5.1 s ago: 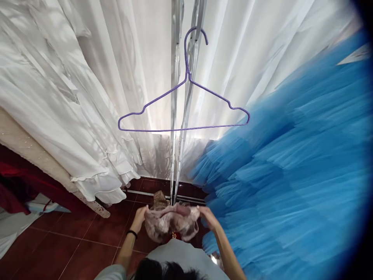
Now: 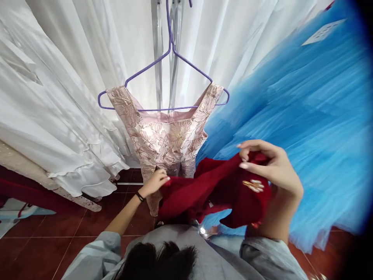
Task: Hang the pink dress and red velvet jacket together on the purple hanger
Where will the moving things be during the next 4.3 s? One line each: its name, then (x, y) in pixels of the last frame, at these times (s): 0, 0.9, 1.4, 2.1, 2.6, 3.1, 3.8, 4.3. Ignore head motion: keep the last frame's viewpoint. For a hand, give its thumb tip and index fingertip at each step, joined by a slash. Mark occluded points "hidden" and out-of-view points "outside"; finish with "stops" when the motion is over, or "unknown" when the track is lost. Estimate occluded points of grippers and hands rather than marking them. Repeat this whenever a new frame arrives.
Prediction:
red velvet jacket: (216, 189) (156, 190) (53, 186) (98, 122) (93, 136) (102, 116) (100, 132) (107, 107)
left hand: (169, 177)/(165, 184) (83, 184)/(85, 171) (5, 87)/outside (103, 58)/(98, 64) (96, 46)/(92, 52) (114, 58)/(109, 64) (91, 55)/(86, 59) (140, 49)/(137, 55)
right hand: (246, 162)/(238, 150) (209, 165)/(203, 166) (210, 100)/(216, 79) (212, 99)/(206, 102) (212, 102)/(206, 105) (213, 101)/(209, 102) (215, 101)/(212, 102) (212, 102)/(206, 103)

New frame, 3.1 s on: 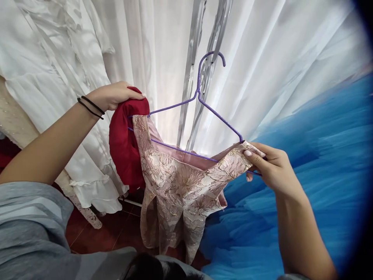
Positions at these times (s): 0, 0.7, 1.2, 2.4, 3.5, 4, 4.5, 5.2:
pink brocade dress: (178, 194) (177, 194) (177, 198) (176, 241) stops
red velvet jacket: (124, 144) (119, 155) (129, 142) (149, 158) (188, 163) (182, 157) (186, 157) (182, 164)
left hand: (146, 98)/(142, 101) (130, 94)/(126, 96) (169, 96)/(166, 100) (151, 111)/(135, 119) (158, 132)/(151, 129) unknown

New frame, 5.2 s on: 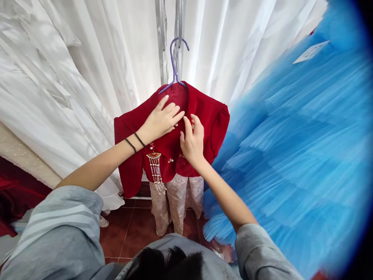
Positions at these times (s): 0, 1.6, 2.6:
left hand: (175, 123)/(179, 119) (176, 144)/(172, 147) (151, 139)/(152, 136)
right hand: (183, 133)/(183, 120) (208, 192)/(202, 189) (200, 168)/(204, 173)

